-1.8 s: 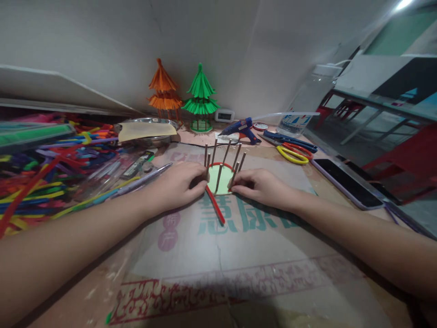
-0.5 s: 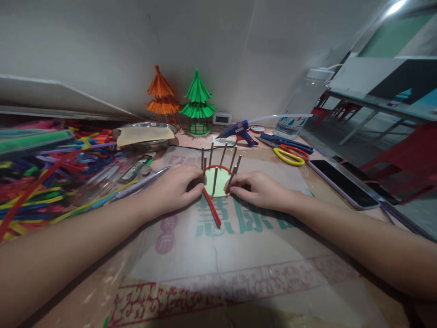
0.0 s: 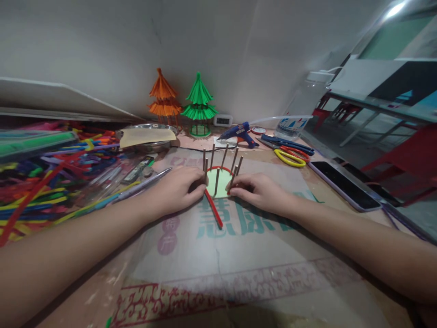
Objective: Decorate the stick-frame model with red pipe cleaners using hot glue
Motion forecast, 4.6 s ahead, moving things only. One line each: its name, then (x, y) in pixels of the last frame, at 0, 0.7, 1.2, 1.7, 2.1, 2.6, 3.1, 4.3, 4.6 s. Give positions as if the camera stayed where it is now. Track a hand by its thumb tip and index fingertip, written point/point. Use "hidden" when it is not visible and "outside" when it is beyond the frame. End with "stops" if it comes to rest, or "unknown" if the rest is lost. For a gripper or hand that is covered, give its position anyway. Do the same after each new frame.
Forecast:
stick-frame model with round green base: (218, 179) (220, 179) (220, 180) (221, 179) (220, 178) (220, 177) (219, 177) (211, 170) (212, 170)
red pipe cleaner: (212, 205) (212, 205) (212, 205) (215, 205) (223, 202) (223, 203) (224, 201) (222, 190) (223, 190)
blue hot glue gun: (239, 131) (239, 131) (239, 131) (239, 131) (239, 131) (239, 131) (240, 130) (266, 174) (258, 179)
right hand: (232, 191)/(229, 192) (247, 177)/(243, 181) (249, 183)/(247, 185) (247, 187)/(245, 191) (248, 166)/(246, 171) (246, 171)/(244, 176) (246, 146)/(247, 135) (254, 189)/(256, 186) (249, 193)/(252, 190)

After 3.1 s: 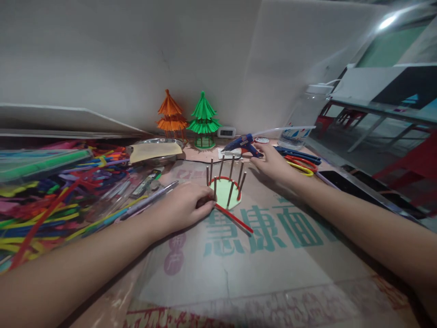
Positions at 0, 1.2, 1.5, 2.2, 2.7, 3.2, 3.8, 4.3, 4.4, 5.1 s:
stick-frame model with round green base: (225, 190) (217, 182) (218, 183) stops
red pipe cleaner: (230, 215) (228, 203) (229, 203) stops
blue hot glue gun: (244, 142) (272, 187) (264, 193) (263, 195) (262, 194) (263, 194) (277, 175) (249, 138) (248, 140) (245, 160)
left hand: (212, 203)/(212, 205) (209, 195)/(207, 197) (211, 198)/(210, 199) stops
right hand: (251, 157)/(251, 146) (261, 202)/(263, 198) (256, 207)/(259, 203) (253, 206)/(265, 202) (253, 205)/(267, 202) (253, 204)/(263, 202) (270, 187)/(267, 192) (244, 146)/(250, 148) unknown

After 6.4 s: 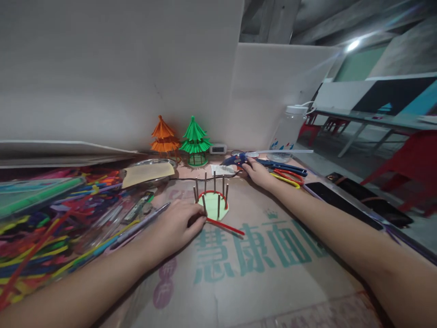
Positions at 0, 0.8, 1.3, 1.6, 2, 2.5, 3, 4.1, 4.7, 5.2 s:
red pipe cleaner: (222, 225) (221, 225) (222, 225) (222, 224) (216, 222) stops
left hand: (204, 218)/(205, 220) (202, 217)/(204, 220) (202, 218)/(204, 220) (203, 217)/(207, 216) (204, 216)/(204, 214) (205, 219)/(205, 212) (205, 222)/(207, 215) (205, 218)/(202, 209) (221, 202)/(218, 202) (183, 146)/(187, 161)
right hand: (244, 164)/(242, 162) (246, 168)/(246, 161) (254, 165)/(252, 166) (240, 197)/(243, 200) (224, 229)/(221, 217) (228, 219)/(227, 219) (227, 217)/(229, 217) stops

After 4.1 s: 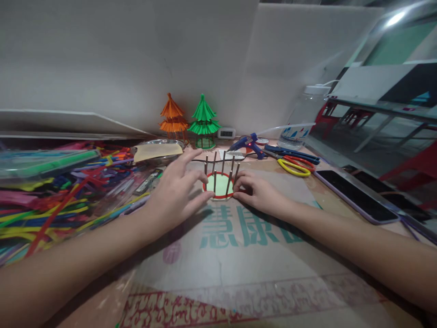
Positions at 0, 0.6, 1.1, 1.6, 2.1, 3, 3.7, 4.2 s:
left hand: (212, 192)/(209, 184) (228, 179)/(224, 180) (194, 108)/(197, 128) (147, 98)/(165, 127) (237, 151)/(231, 154) (274, 133)/(269, 152) (244, 172)/(248, 169) (268, 142)/(260, 154)

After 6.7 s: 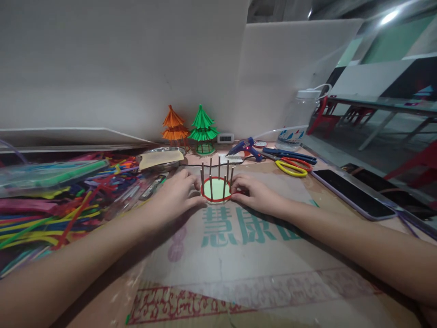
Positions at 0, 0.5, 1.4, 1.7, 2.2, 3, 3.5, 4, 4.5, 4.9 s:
red pipe cleaner: (218, 200) (222, 202) (223, 210) (222, 213) (225, 208) (222, 204) stops
left hand: (207, 197)/(200, 190) (217, 210)/(217, 205) (213, 202)/(212, 202) (215, 205)/(212, 205) (215, 201)/(217, 200) (215, 201)/(218, 201) (215, 201)/(218, 201) (215, 201)/(219, 200) (215, 200)/(217, 199) (214, 204)/(215, 205)
right hand: (231, 196)/(233, 196) (230, 200)/(233, 201) (231, 200)/(229, 202) (231, 201)/(229, 202) (230, 201)/(228, 201) (229, 209)/(233, 209) (234, 206)/(234, 205) (234, 200)/(230, 199) stops

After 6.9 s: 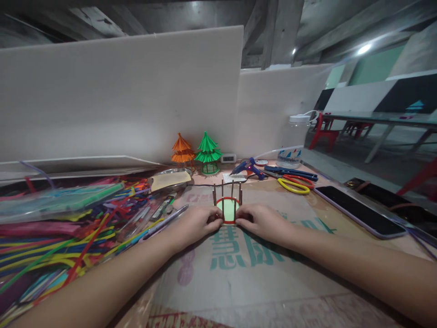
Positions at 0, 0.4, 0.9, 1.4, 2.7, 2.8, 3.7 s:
red pipe cleaner: (229, 222) (229, 223) (230, 223) (229, 221) (231, 221) (231, 221) (239, 226)
scissors with yellow and red handles: (292, 183) (292, 183) (292, 183) (292, 183) (286, 181) (289, 182) (298, 206)
left hand: (221, 221)/(222, 224) (220, 222)/(221, 225) (220, 221)/(223, 223) (216, 221)/(221, 218) (210, 208)/(210, 198) (213, 210)/(214, 195) (217, 210)/(216, 196)
right hand: (237, 221)/(236, 223) (238, 222)/(235, 223) (236, 222)/(235, 222) (237, 220)/(237, 221) (285, 185)/(281, 174) (290, 187)/(284, 175) (287, 209)/(284, 192)

